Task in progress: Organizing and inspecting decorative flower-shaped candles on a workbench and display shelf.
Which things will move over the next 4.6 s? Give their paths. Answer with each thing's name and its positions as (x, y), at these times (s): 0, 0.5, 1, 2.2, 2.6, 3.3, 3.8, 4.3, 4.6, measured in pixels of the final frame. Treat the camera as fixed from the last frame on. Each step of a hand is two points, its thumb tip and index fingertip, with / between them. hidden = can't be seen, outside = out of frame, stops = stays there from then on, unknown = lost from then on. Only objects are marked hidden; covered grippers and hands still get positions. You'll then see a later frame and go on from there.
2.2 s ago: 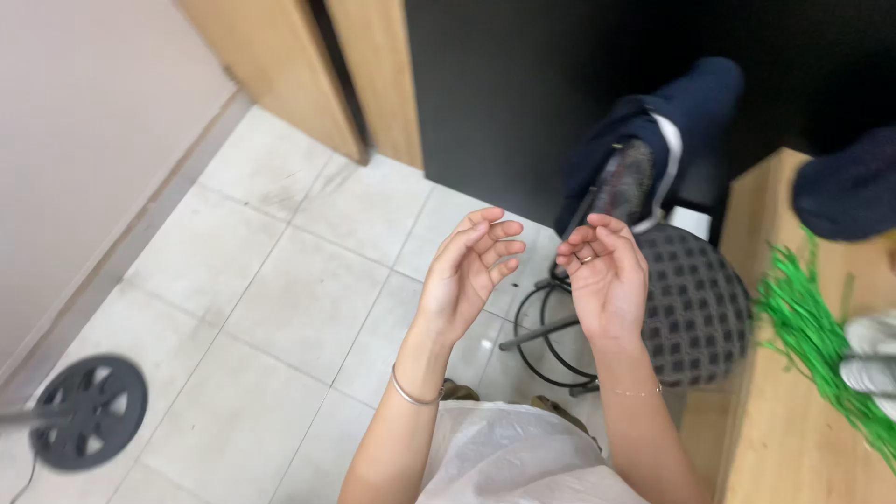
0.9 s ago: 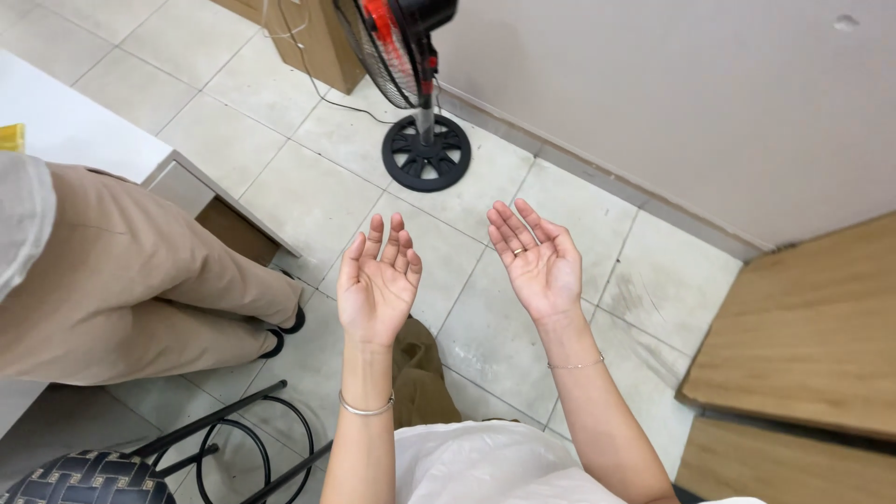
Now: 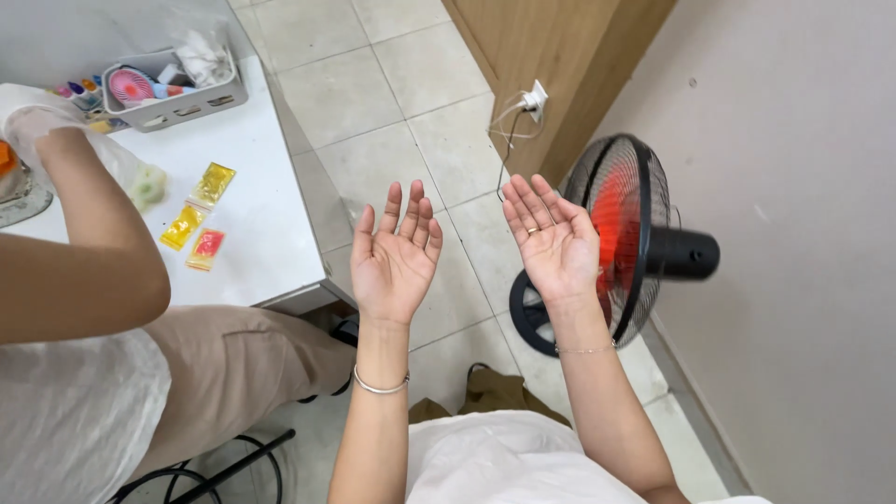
left hand: (368, 210)/(396, 188) (305, 81)/(330, 49) outside outside outside outside outside outside outside
right hand: (562, 202)/(536, 178) (483, 51)/(459, 37) outside outside outside outside outside outside outside

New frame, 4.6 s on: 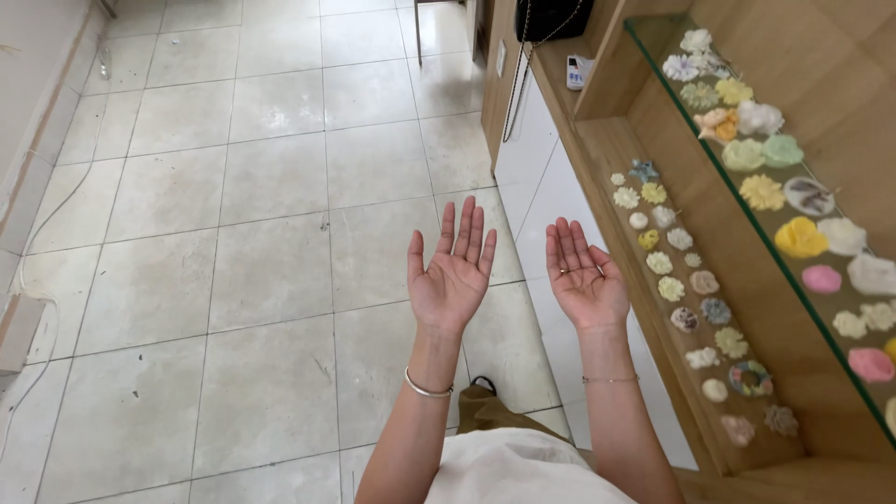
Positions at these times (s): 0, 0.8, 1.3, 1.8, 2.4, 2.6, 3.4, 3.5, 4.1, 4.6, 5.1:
white and purple daisy candle: (680, 67) (680, 67) (680, 67) (692, 66) (684, 97) (699, 140) outside outside outside hidden hidden
left hand: (418, 232)/(449, 204) (587, 43)/(606, 41) (671, 63)/(696, 21) (691, 77)/(702, 45) (676, 82)/(712, 33) (683, 138)/(735, 89) outside outside outside unknown
right hand: (591, 248)/(573, 223) (652, 132)/(645, 111) (655, 119)/(655, 100) (663, 120)/(666, 102) (697, 129)/(717, 110) (714, 169)/(745, 154) outside outside outside unknown

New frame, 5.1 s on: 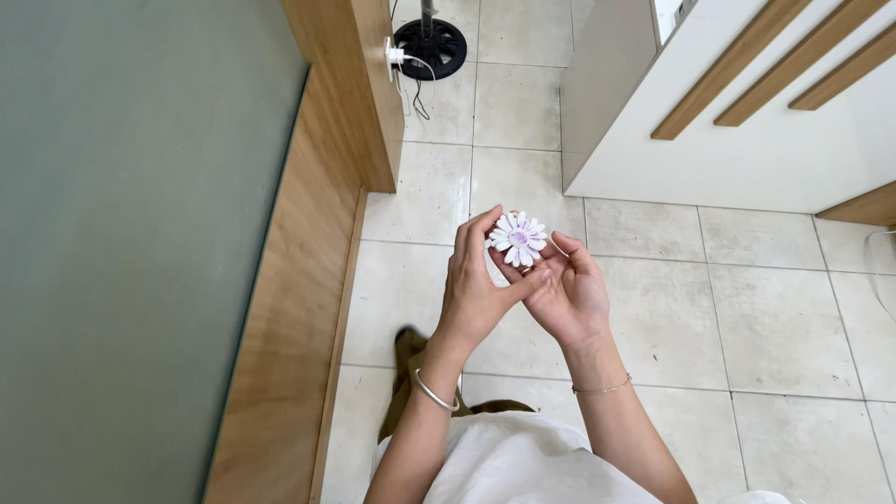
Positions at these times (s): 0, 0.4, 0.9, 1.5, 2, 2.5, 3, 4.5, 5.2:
white and purple daisy candle: (518, 238) (496, 32) outside outside outside outside outside outside outside
left hand: (547, 273)/(496, 205) (512, 67)/(485, 9) outside outside outside outside outside outside outside
right hand: (559, 236)/(520, 223) (534, 52)/(507, 37) outside outside outside outside outside outside outside

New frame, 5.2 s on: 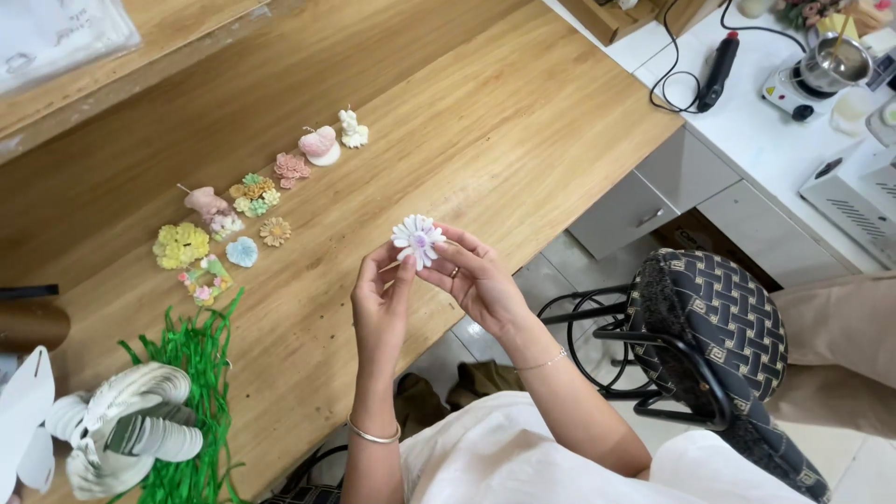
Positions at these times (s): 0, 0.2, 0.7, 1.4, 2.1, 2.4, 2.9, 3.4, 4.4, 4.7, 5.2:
white and purple daisy candle: (419, 239) (380, 202) (335, 190) (301, 221) (294, 222) (294, 222) (294, 222) hidden hidden hidden hidden
left hand: (410, 259)/(402, 243) (377, 262)/(371, 249) (339, 294)/(332, 288) (328, 326)/(318, 323) (330, 315)/(320, 314) (318, 338)/(304, 338) outside outside outside outside outside
right hand: (445, 242)/(430, 225) (422, 213)/(412, 209) (367, 194)/(363, 194) (323, 223)/(323, 220) (331, 224)/(324, 224) (308, 249)/(297, 248) outside outside outside outside outside

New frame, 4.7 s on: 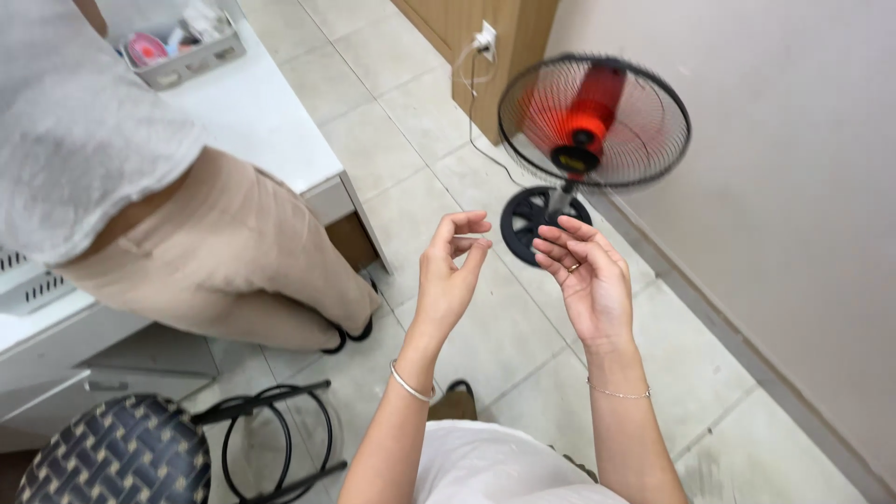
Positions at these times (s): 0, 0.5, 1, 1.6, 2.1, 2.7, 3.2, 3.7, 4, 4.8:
left hand: (483, 241)/(481, 217) (445, 90)/(436, 76) (391, 3)/outside outside outside outside outside outside outside outside
right hand: (575, 241)/(562, 219) (512, 71)/(498, 62) outside outside outside outside outside outside outside outside

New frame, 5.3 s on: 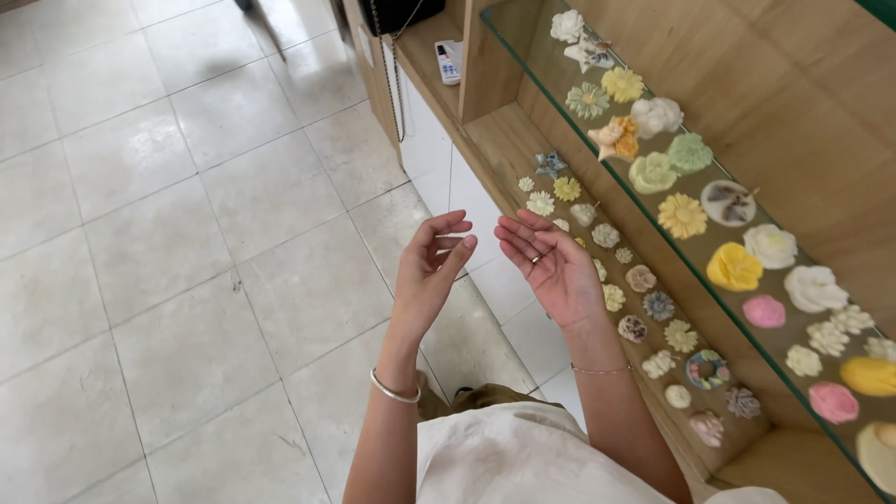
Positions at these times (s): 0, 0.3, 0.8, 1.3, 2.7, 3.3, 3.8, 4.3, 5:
white rose candle: (567, 25) (567, 25) (567, 25) (560, 31) outside outside outside (495, 2) (511, 15)
left hand: (469, 241)/(463, 215) (489, 134)/(481, 100) (550, 50)/outside (560, 49)/(567, 19) outside (463, 5)/outside (470, 14)/outside (484, 19)/outside (482, 8)/(527, 20)
right hand: (542, 233)/(521, 214) (536, 167)/(520, 151) (528, 105)/(520, 90) (536, 98)/(529, 88) (523, 25)/(530, 14) (496, 23)/(508, 7) (485, 32)/(516, 6) (518, 42)/(533, 22) (554, 71)/(563, 52)

